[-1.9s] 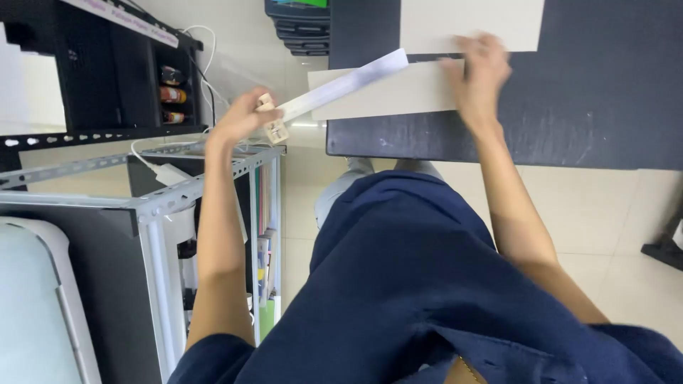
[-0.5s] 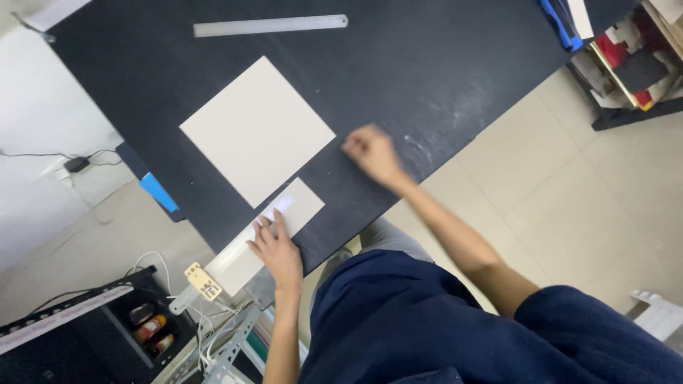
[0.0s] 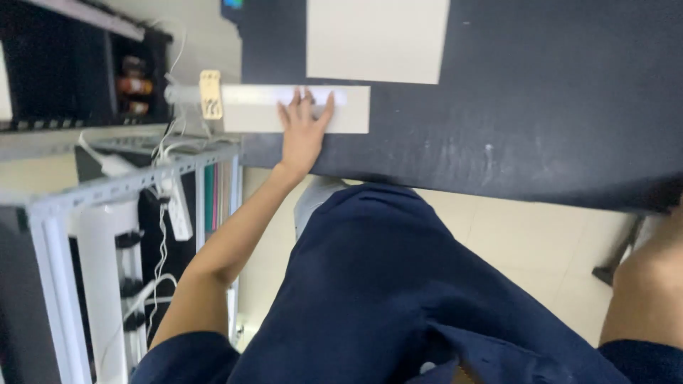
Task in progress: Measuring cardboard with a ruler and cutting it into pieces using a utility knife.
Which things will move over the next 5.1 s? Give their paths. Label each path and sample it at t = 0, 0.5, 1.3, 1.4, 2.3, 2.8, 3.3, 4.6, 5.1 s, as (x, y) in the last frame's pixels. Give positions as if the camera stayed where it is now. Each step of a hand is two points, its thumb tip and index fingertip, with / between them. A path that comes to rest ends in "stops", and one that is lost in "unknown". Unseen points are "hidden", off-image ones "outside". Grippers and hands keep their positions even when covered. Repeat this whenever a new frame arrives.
steel ruler with brass stop: (256, 95) (259, 92) (258, 99) (258, 95) (256, 123) (257, 122) (259, 123) (281, 107) (276, 103)
blue utility knife: (646, 170) (538, 143) (288, 133) (286, 142) (313, 110) (309, 115) (318, 151) (396, 111) (436, 24)
narrow cardboard strip: (293, 110) (301, 107) (301, 113) (301, 109) (300, 109) (294, 108) (298, 109) (301, 98) (297, 95)
square cardboard sheet: (376, 34) (376, 34) (376, 34) (376, 34) (376, 34) (376, 34) (376, 34) (376, 34) outside
left hand: (314, 121)/(332, 96) (319, 121)/(329, 94) (318, 128)/(329, 103) (318, 129)/(329, 103) (204, 118)/(198, 112) (217, 128)/(210, 91) (318, 154)/(323, 132) (239, 118)/(233, 115) (239, 115)/(232, 117)

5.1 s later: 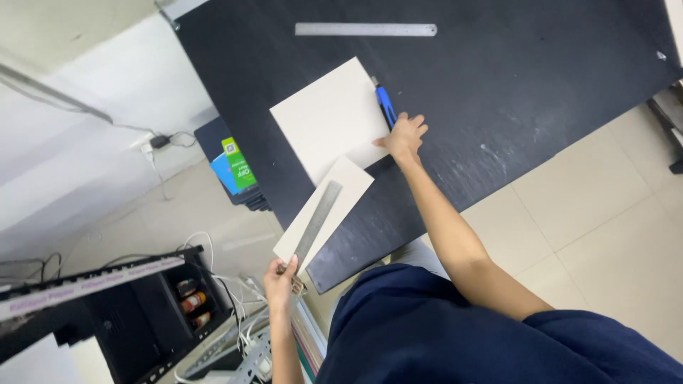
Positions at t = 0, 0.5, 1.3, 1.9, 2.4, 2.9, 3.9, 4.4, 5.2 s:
steel ruler with brass stop: (313, 231) (325, 211) (288, 134) (355, 152) (369, 156) (369, 156) (369, 156) (369, 156) (353, 160)
blue utility knife: (385, 107) (388, 106) (522, 10) (537, 82) (577, 83) stops
narrow cardboard strip: (323, 215) (349, 211) (311, 125) (305, 104) stops
square cardboard sheet: (333, 121) (338, 126) outside outside outside outside hidden hidden hidden
stack of cardboard strips: hidden hidden hidden hidden hidden hidden (606, 185) (642, 148) (480, 84)
left hand: (295, 258)/(290, 264) (295, 225)/(287, 227) (266, 147)/(259, 162) (338, 162)/(299, 146) (494, 167)/(490, 145) (579, 144)/(572, 122) (582, 143)/(573, 121) (564, 185)/(560, 171) (343, 188)/(306, 178)
right hand: (375, 144)/(400, 123) (381, 141)/(397, 126) (480, 11)/(501, 13) (537, 100)/(562, 89) (612, 166)/(614, 163) (550, 135)/(543, 134) (643, 208)/(649, 209) outside (483, 122)/(507, 92)

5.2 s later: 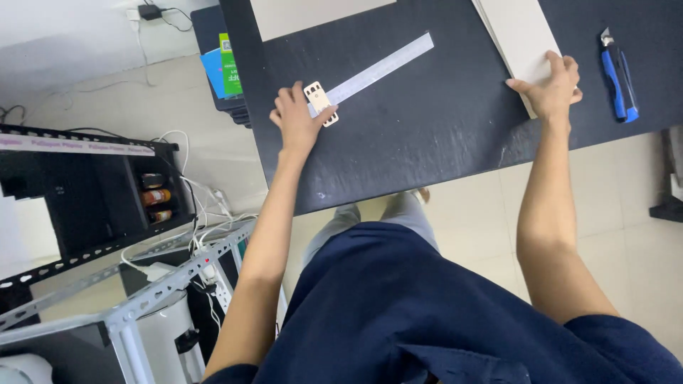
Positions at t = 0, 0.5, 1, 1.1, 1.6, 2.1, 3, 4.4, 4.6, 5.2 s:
steel ruler with brass stop: (357, 82) (223, 105) (275, 105) (278, 103) (285, 107) (274, 111) (279, 107) (280, 122) (281, 126) (272, 131)
blue utility knife: (618, 77) (618, 77) (618, 77) (618, 77) (618, 77) (619, 83) (383, 65) (368, 60) (371, 61) (362, 86)
rectangular cardboard strip: hidden (376, 98) (307, 95) (308, 93) (312, 94) (302, 99) (307, 95) (303, 92) (306, 95) (297, 110)
left hand: (336, 108)/(300, 85) (207, 139)/(204, 136) (240, 112)/(238, 113) (241, 110)/(238, 103) (268, 115)/(286, 75) (321, 116)/(321, 80) (332, 113)/(329, 73) (240, 123)/(226, 118) (237, 129)/(226, 118) (226, 132)/(212, 119)
right hand: (507, 85)/(545, 58) (401, 132)/(399, 93) (350, 77)/(355, 54) (349, 71)/(357, 53) (343, 78)/(363, 47) (613, 99)/(640, 106) (379, 70)/(379, 44) (344, 63)/(366, 57) (357, 66)/(373, 63) (341, 100)/(363, 93)

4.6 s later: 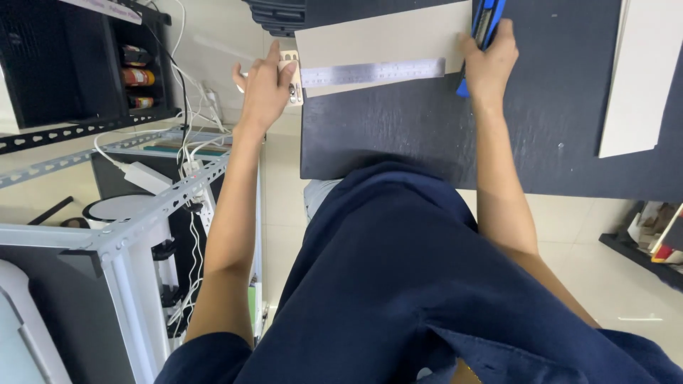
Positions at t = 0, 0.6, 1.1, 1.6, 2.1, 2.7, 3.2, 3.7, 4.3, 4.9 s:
steel ruler with brass stop: (341, 76) (326, 77) (323, 79) (323, 78) (332, 72) (336, 53) (304, 69) (301, 72) (280, 85) (282, 71)
blue utility knife: (481, 35) (451, 64) (454, 86) (426, 130) (518, 111) outside (680, 78) outside (672, 95) (488, 88)
rectangular cardboard strip: (385, 48) (366, 62) (364, 64) (365, 64) (370, 52) outside outside stops
left hand: (290, 65)/(277, 43) (274, 63)/(259, 38) (386, 108)/(407, 79) (390, 105)/(413, 79) (327, 75)/(323, 66) (282, 60)/(271, 57) (254, 82)/(244, 99) (250, 89)/(241, 103) (236, 106)/(222, 122) (246, 82)/(238, 94)
right hand: (464, 37)/(487, 43) (424, 70)/(454, 73) (434, 77)/(460, 76) (423, 128)/(440, 91) (480, 107)/(501, 111) outside (607, 89)/(644, 89) (625, 95)/(650, 91) (622, 104)/outside (456, 112)/(462, 86)

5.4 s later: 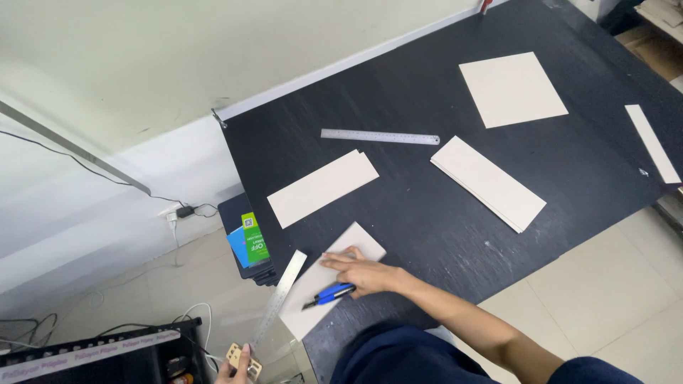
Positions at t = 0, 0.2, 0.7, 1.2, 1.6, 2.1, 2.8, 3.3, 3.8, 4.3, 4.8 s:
steel ruler with brass stop: (271, 313) (277, 306) (295, 291) (270, 288) (272, 321) (270, 356) (258, 317) (230, 367) (240, 362) stops
blue utility knife: (331, 294) (339, 262) (372, 224) (331, 294) stops
rectangular cardboard strip: (332, 281) (329, 276) (309, 283) stops
left hand: (246, 345)/(245, 358) (251, 338)/(249, 351) (264, 317)/(260, 322) (310, 284)/(294, 283) (295, 290)/(304, 269) (306, 307)/(306, 282) (295, 301)/(318, 291) (287, 318)/(298, 285) (294, 319)/(305, 303) (300, 317)/(303, 317) (300, 315)/(296, 308)
right hand: (353, 296)/(350, 288) (356, 277)/(338, 248) (388, 222)/(396, 218) (313, 288)/(310, 270) (331, 272)/(335, 259) (317, 290)/(333, 288) (312, 318)/(310, 302) (325, 349)/(314, 279) (326, 342)/(320, 275) (327, 340)/(327, 282) (330, 339)/(329, 288)

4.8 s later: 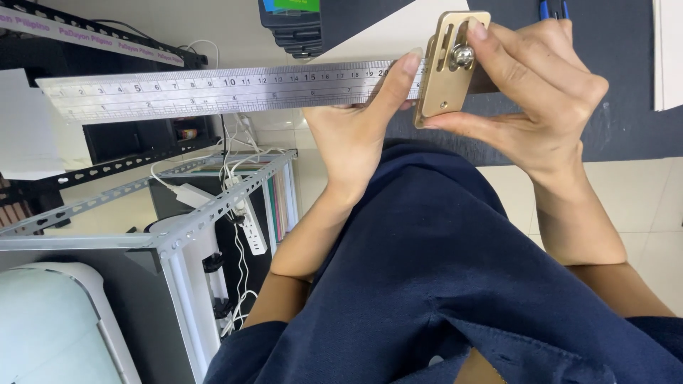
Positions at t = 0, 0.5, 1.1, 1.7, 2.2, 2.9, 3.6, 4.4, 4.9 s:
steel ruler with brass stop: (283, 89) (288, 82) (299, 98) (303, 98) (334, 120) (394, 8) (344, 57) (350, 52) (351, 55)
blue utility knife: (554, 10) (554, 10) (554, 10) (554, 10) (554, 10) (554, 10) (562, 1) outside outside
rectangular cardboard strip: (397, 37) (397, 37) (397, 37) (397, 37) (397, 37) (397, 37) (397, 37) (387, 23) (387, 34)
left hand: (412, 58)/(401, 47) (407, 62)/(372, 114) (434, 77)/(397, 74) (431, 78)/(400, 73) (443, 84)/(424, 68) (413, 74)/(398, 64) (312, 75)/(297, 64) (373, 40)/(373, 27) (402, 46)/(432, 9)
right hand: (419, 121)/(473, 35) (423, 108)/(476, 19) (443, 32)/(461, 34) (440, 74)/(476, 54) (454, 47)/(457, 76) (421, 57)/(422, 79) (557, 12)/(555, 31) outside (464, 43)/outside

